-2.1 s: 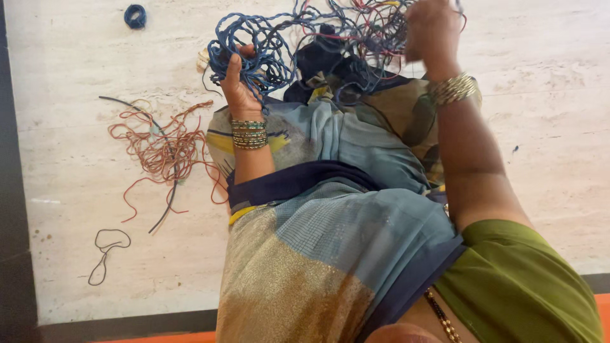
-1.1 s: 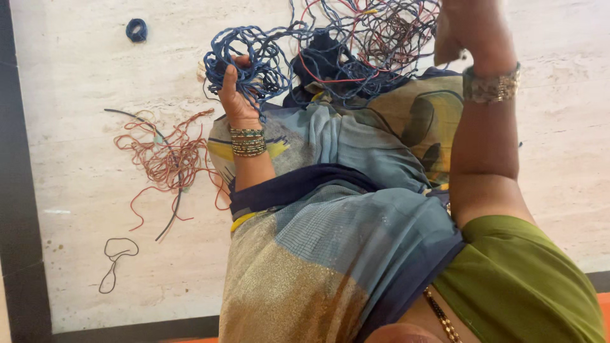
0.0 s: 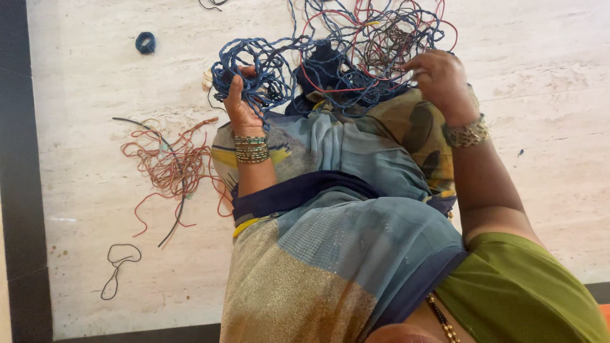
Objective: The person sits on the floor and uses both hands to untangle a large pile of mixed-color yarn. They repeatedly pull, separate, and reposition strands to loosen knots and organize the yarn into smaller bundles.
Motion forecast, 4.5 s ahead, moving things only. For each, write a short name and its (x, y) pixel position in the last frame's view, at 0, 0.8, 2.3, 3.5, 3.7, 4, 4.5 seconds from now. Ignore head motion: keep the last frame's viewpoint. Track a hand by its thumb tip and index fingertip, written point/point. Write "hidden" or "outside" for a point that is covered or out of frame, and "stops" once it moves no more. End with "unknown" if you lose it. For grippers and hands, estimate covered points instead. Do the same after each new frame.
blue twisted cord bundle: (251, 73) (262, 86) (254, 85) (301, 18) (312, 13) (314, 21) (304, 54)
small grey-beige cloth: hidden (366, 53) (333, 61) hidden hidden (354, 44) hidden
left hand: (237, 78)/(240, 68) (250, 97)/(253, 84) (233, 100)/(239, 88) (331, 32)/(317, 24) (340, 31)/(336, 12) (342, 53)/(344, 16) (337, 70)/(329, 43)
right hand: (418, 69)/(407, 69) (374, 39)/(362, 24) (333, 64)/(324, 35) (339, 47)/(344, 46) (343, 38)/(348, 29) (346, 50)/(351, 31) (340, 80)/(344, 61)

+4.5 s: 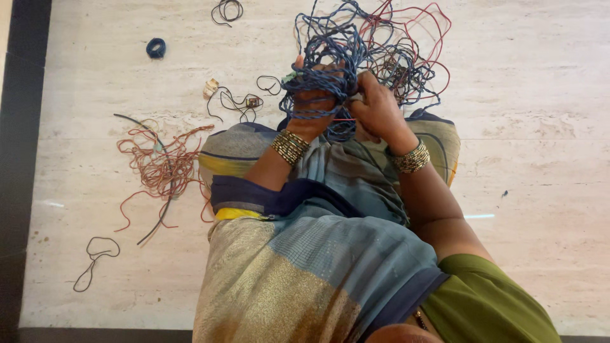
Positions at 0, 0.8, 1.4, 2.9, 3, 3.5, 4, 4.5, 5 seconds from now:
blue twisted cord bundle: (322, 74) (279, 57) (328, 121) (288, 96) (259, 83) (288, 96) (261, 84) (247, 89) (309, 102)
small grey-beige cloth: hidden hidden (368, 87) (361, 97) (349, 112) (362, 75) (344, 116) (340, 123) (336, 133)
left hand: (350, 92)/(346, 68) (284, 64)/(274, 55) (316, 146)/(329, 116) (249, 99)/(268, 93) (220, 96)/(233, 78) (251, 103)/(269, 89) (235, 94)/(235, 77) (258, 85)/(255, 80) (329, 123)/(318, 103)
right hand: (352, 102)/(358, 85) (343, 115)/(333, 92) (362, 82)/(363, 66) (359, 106)/(363, 96) (354, 119)/(356, 107) (370, 75)/(363, 45) (348, 122)/(346, 119) (331, 149)/(328, 143) (340, 130)/(336, 122)

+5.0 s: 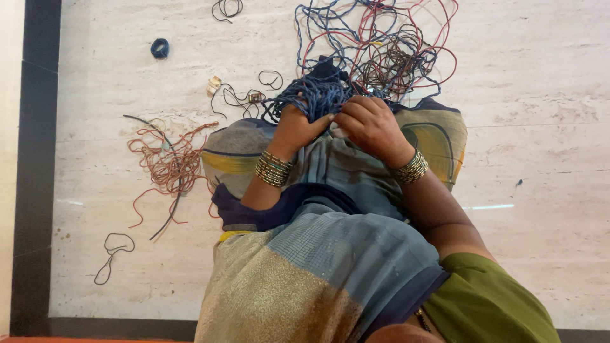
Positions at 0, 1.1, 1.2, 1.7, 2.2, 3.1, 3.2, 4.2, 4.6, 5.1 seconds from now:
blue twisted cord bundle: (310, 97) (295, 80) (294, 83) (264, 84) (287, 88) (295, 116) (301, 119) (190, 64) (260, 76) (305, 89)
small grey-beige cloth: (337, 129) (367, 78) (352, 89) (407, 72) (389, 70) (426, 63) (385, 72) (379, 62) (320, 120) (336, 120)
left hand: (331, 118)/(320, 98) (307, 89)/(301, 81) (307, 91)/(302, 82) (291, 89)/(276, 81) (291, 103)/(281, 83) (281, 125)/(285, 109) (283, 124)/(295, 107) (150, 79)/(163, 74) (295, 85)/(277, 79) (333, 112)/(316, 108)
right hand: (342, 125)/(337, 117) (356, 86)/(362, 50) (344, 98)/(342, 68) (415, 49)/(410, 47) (393, 49)/(391, 44) (432, 42)/(428, 41) (389, 56)/(384, 53) (375, 54)/(372, 50) (326, 119)/(316, 113) (336, 121)/(331, 111)

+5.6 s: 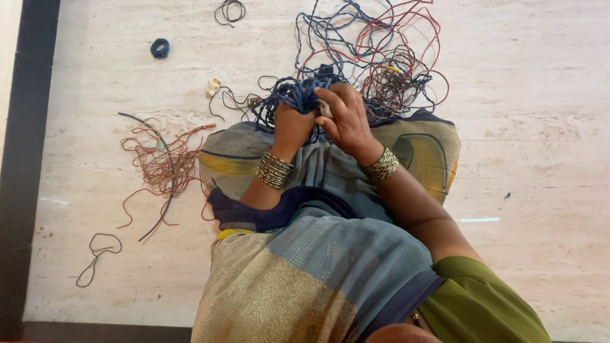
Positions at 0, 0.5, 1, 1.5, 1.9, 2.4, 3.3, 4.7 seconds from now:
blue twisted cord bundle: (300, 95) (274, 81) (304, 92) (279, 87) (262, 91) (270, 87) (290, 106) (261, 87)
tangle of red, black and blue cords: (396, 76) (396, 76) (396, 76) (383, 52) (405, 33) (406, 69) stops
small grey-beige cloth: (324, 110) (349, 111) (351, 130) (392, 60) (439, 19) (342, 124) (433, 30) (324, 144)
left hand: (320, 108)/(315, 96) (286, 90)/(276, 77) (307, 108)/(299, 84) (283, 101)/(269, 82) (288, 103)/(277, 92) (268, 91)/(259, 79) (298, 124)/(292, 103) (288, 98)/(273, 92)
right hand: (325, 115)/(325, 87) (352, 117)/(347, 97) (344, 119)/(341, 99) (400, 51)/(399, 41) outside/(468, 10) (352, 126)/(331, 108) (442, 22)/(441, 8) (330, 146)/(318, 129)

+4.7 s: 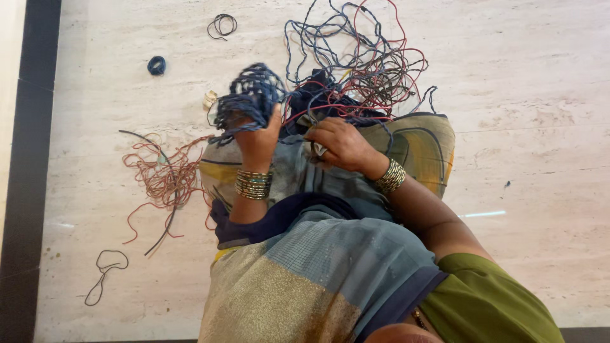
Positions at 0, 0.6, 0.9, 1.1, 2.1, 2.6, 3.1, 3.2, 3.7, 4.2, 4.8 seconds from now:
blue twisted cord bundle: (251, 98) (302, 105) (289, 108) (298, 111) (300, 109) (304, 110) (285, 101) (286, 102) (309, 133) (287, 123) (275, 112)
small grey-beige cloth: (316, 150) (337, 134) (343, 140) (343, 140) (354, 142) (345, 119) (334, 149) (337, 133) (353, 142) (333, 157) (379, 127)
left hand: (278, 107)/(263, 102) (325, 139)/(309, 114) (314, 128)/(301, 112) (320, 133)/(306, 111) (322, 133)/(314, 119) (319, 135)/(313, 117) (305, 119)/(296, 110) (309, 123)/(297, 109) (314, 154)/(311, 128) (270, 134)/(270, 111) (259, 119)/(259, 99)
right hand: (322, 151)/(309, 135) (335, 130)/(330, 127) (347, 126)/(338, 120) (346, 119)/(340, 119) (367, 110)/(360, 110) (352, 107)/(344, 102) (334, 132)/(338, 125) (351, 101)/(353, 101) (344, 100)/(339, 96) (336, 134)/(329, 124) (425, 70)/(396, 71)

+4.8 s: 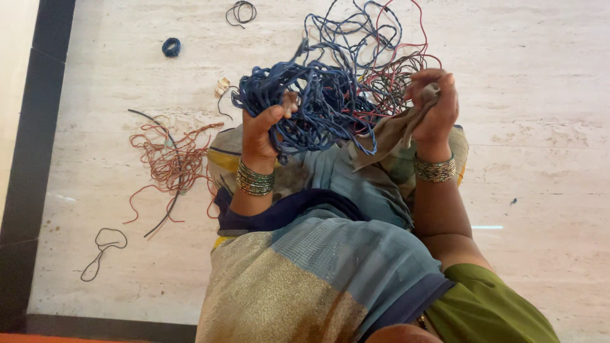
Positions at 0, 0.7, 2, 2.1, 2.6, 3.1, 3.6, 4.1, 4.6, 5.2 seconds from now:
blue twisted cord bundle: (295, 105) (302, 111) (316, 116) (314, 120) (310, 123) (292, 121) (302, 126) (324, 144) (302, 120) (280, 91)
small grey-beige cloth: (396, 130) (324, 111) (373, 117) (393, 107) (407, 114) (424, 123) (417, 122) (358, 136) stops
left hand: (280, 111)/(281, 90) (330, 132)/(323, 103) (318, 137)/(314, 115) (322, 147)/(319, 120) (314, 142)/(310, 119) (309, 145)/(304, 126) (318, 152)/(318, 128) (315, 167)/(322, 133) (281, 121)/(283, 99) (264, 99)/(260, 86)
right hand: (449, 76)/(419, 75) (331, 119)/(315, 93) (392, 103)/(384, 102) (411, 88)/(404, 90) (354, 139)/(356, 123) (414, 116)/(418, 107) (420, 103)/(420, 102) (350, 137)/(349, 120) (358, 131)/(360, 118) (327, 165)/(324, 157)

